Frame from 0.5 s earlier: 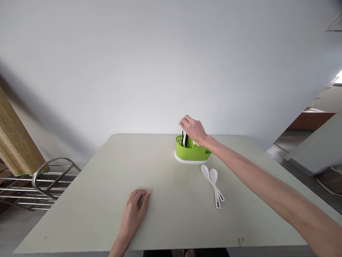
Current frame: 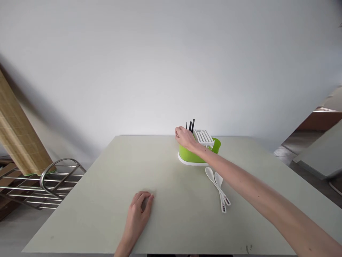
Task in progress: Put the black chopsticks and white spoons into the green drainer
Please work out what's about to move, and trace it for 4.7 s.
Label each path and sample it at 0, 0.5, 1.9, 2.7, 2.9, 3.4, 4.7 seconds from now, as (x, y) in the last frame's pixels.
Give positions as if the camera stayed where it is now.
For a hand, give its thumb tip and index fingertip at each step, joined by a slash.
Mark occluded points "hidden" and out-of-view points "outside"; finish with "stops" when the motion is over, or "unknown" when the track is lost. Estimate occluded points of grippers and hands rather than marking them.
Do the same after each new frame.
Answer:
white plastic spoon: (217, 186) (217, 186) (217, 186) (215, 180) (206, 170) (189, 137) (184, 135)
white plastic spoon: (221, 191) (221, 191) (221, 191) (221, 191) (221, 191) (221, 191) (219, 184)
right hand: (179, 134)/(176, 135) (175, 137)/(177, 138) (219, 172)/(217, 166) (203, 168)/(207, 174) (199, 154)/(203, 159) (190, 126)/(190, 128) (224, 172)/(227, 172)

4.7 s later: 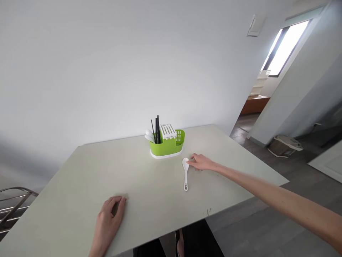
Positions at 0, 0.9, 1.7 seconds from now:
white plastic spoon: (186, 173) (152, 136) (150, 137)
right hand: (189, 161)/(192, 161) (153, 129)/(155, 131) (159, 146)/(156, 144)

